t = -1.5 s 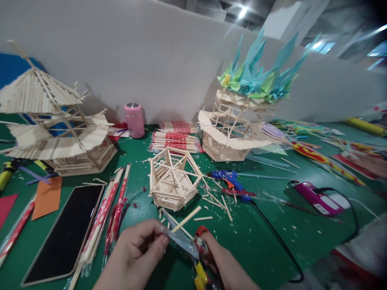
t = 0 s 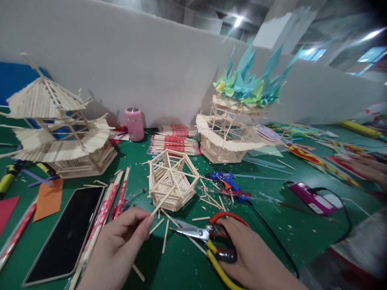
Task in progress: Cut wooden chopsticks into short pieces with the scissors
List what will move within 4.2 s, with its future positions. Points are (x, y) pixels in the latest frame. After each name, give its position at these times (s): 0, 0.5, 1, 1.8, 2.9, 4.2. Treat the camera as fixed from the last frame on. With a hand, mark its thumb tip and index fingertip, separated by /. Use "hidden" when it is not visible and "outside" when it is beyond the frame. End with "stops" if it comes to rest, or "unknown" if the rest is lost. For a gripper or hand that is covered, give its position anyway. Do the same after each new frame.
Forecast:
scissors with red and yellow handles: (209, 236) (221, 237) stops
long wooden chopstick: (152, 214) (162, 233) (124, 244) (132, 229) (132, 226) (154, 238)
short wooden chopstick piece: hidden hidden hidden (176, 224) (162, 235) hidden
short wooden chopstick piece: (156, 226) (156, 226) (156, 226) (156, 226) (153, 229) (161, 216)
left hand: (155, 217)/(153, 225) (167, 236)/(173, 240) (157, 229)/(164, 224) (148, 223)/(150, 220) (146, 217)/(143, 220) (163, 222)/(167, 224)
right hand: (221, 254)/(213, 230) (202, 225)/(199, 206) (176, 220)/(174, 221) (179, 225)/(177, 242) (166, 223)/(163, 221) (157, 209)/(159, 212)

